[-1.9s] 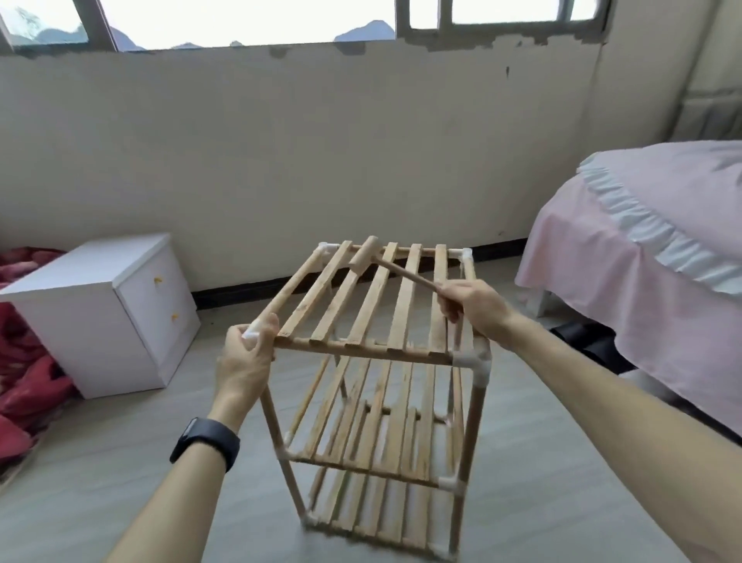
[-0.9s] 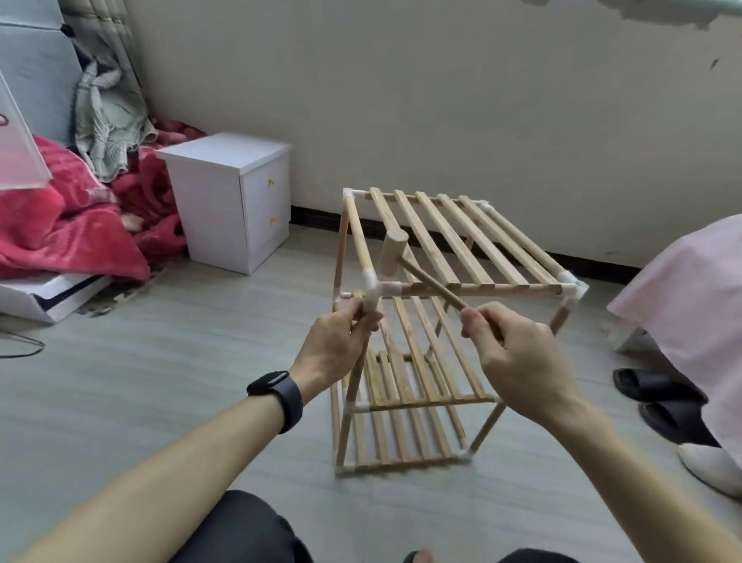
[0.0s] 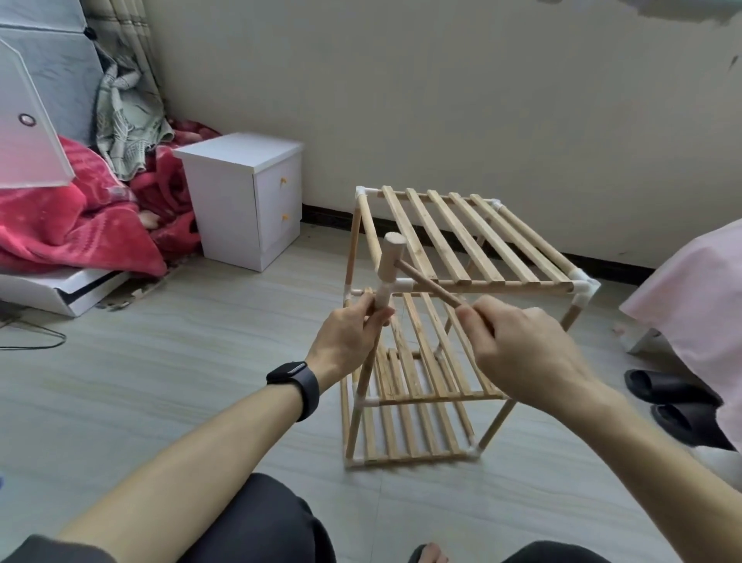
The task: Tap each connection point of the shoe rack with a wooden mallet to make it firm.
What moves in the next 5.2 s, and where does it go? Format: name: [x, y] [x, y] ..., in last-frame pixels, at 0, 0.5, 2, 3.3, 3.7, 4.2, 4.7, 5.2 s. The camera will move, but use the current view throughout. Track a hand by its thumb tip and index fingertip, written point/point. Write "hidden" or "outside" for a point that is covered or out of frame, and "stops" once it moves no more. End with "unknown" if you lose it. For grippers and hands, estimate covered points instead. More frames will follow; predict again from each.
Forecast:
three-tier wooden shoe rack: [429, 332] [445, 329] [441, 342] [441, 337] [444, 332] [440, 331] [435, 330] [436, 338]
small wooden mallet: [421, 279] [409, 194] [411, 246] [425, 216] [430, 211] [422, 220] [392, 185] [386, 243]
left hand: [389, 306]/[383, 312] [372, 243]/[385, 227] [377, 278]/[377, 284] [373, 281]/[371, 293] [371, 283]/[370, 296] [370, 283]/[369, 299] [367, 285]/[367, 295] [365, 291]/[366, 303]
right hand: [458, 309]/[464, 338] [428, 235]/[415, 258] [445, 272]/[440, 290] [460, 267]/[457, 284] [472, 225]/[474, 217] [400, 117]/[410, 154] [377, 110]/[391, 141] [388, 156]/[404, 187]

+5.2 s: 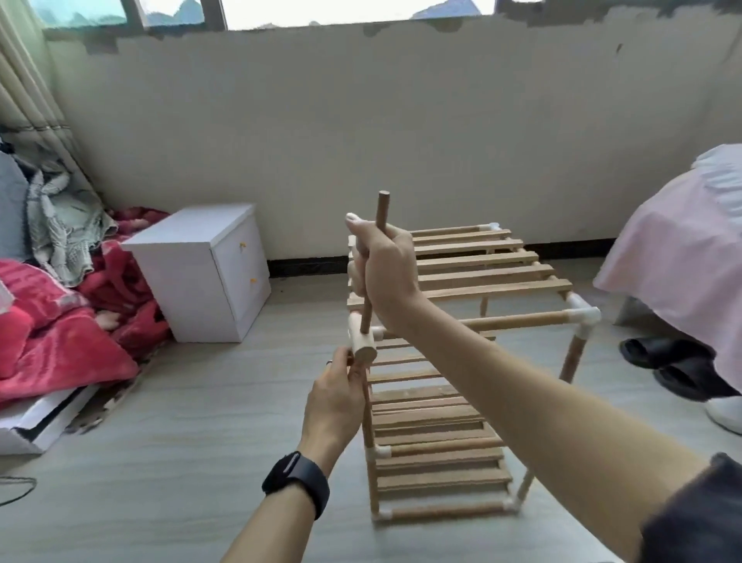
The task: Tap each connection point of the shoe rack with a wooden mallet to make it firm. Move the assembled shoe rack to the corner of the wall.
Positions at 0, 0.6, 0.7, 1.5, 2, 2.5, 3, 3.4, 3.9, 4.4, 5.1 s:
three-tier wooden shoe rack: [441, 377] [450, 374] [450, 372] [453, 363] [452, 368] [450, 367] [423, 355] [380, 330] [376, 364] [372, 370] [374, 379]
small wooden mallet: [368, 304] [563, 477] [575, 498] [596, 539] [608, 562] stops
left hand: [358, 354]/[362, 365] [361, 355]/[364, 367] [361, 355]/[362, 368] [357, 355]/[354, 366] [307, 306]/[328, 318] [363, 283]/[353, 307] [326, 284]/[326, 321] [293, 377]/[305, 389] [308, 468]/[318, 469] [310, 511]/[316, 507] [253, 434]/[268, 426]
right hand: [349, 222]/[374, 252] [565, 420]/[551, 451] [576, 461]/[567, 482] unknown

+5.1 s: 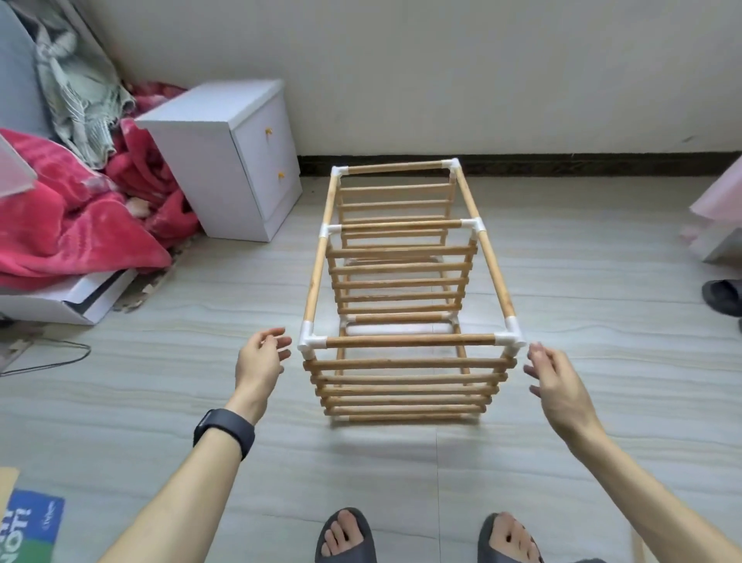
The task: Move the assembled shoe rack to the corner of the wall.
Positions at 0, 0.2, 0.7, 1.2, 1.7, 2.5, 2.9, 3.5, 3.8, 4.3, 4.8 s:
three-tier wooden shoe rack: [403, 296] [404, 291] [405, 280] [416, 228] [416, 254] [408, 264] [418, 250] [418, 250] [417, 234] [416, 187] outside
left hand: [268, 337]/[284, 331] [309, 289]/[303, 297] [320, 288]/[320, 318] [328, 324]/[336, 341] [345, 358]/[355, 366] [339, 369]/[342, 367] [335, 356]/[327, 328] [265, 157]/[260, 133] [318, 128]/[296, 110] [329, 55]/[324, 96] outside
right hand: [532, 344]/[522, 349] [491, 299]/[496, 315] [498, 285]/[498, 313] [512, 324]/[513, 342] [486, 358]/[491, 369] [472, 391]/[481, 365] [476, 380]/[501, 340] [611, 165]/[617, 129] [512, 104]/[538, 87] [514, 45]/[514, 73] unknown

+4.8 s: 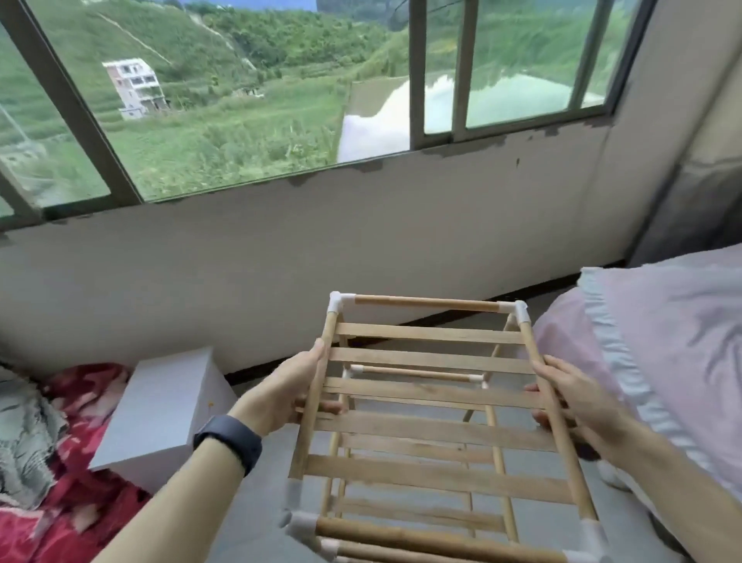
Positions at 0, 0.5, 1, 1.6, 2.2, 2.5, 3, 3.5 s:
three-tier wooden shoe rack: [423, 453] outside hidden hidden hidden hidden hidden hidden
left hand: [323, 334]/[336, 361] outside unknown

